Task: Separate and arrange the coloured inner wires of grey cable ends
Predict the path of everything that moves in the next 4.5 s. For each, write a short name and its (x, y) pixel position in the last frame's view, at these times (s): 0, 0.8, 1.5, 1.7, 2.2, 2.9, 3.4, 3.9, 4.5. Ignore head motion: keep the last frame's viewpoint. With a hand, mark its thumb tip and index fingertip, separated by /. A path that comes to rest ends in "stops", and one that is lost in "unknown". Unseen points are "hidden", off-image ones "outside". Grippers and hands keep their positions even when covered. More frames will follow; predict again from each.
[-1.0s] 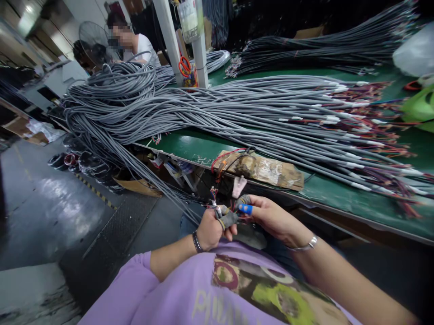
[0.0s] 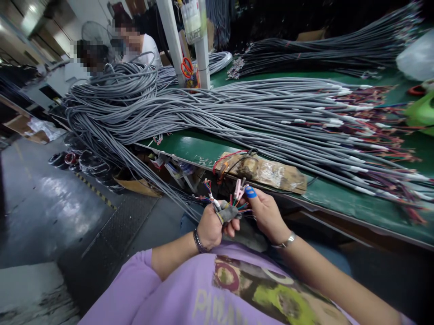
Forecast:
bunch of grey cables with coloured wire ends: (217, 204) (218, 204) (217, 204) (218, 204) (218, 205) (226, 211) (224, 212) (216, 208) (219, 202)
left hand: (237, 206)/(234, 218) (239, 206)/(235, 219) (237, 205)/(234, 216) (238, 203)/(235, 217) (237, 205)/(235, 218) (249, 222)/(240, 236) (243, 218)/(238, 229) (235, 210)/(233, 221) (239, 205)/(236, 216)
right hand: (244, 187)/(238, 198) (249, 179)/(231, 191) (248, 181)/(236, 191) (246, 179)/(233, 190) (249, 176)/(236, 186) (236, 209)/(237, 214) (238, 213)/(240, 216) (249, 189)/(248, 197) (248, 180)/(231, 190)

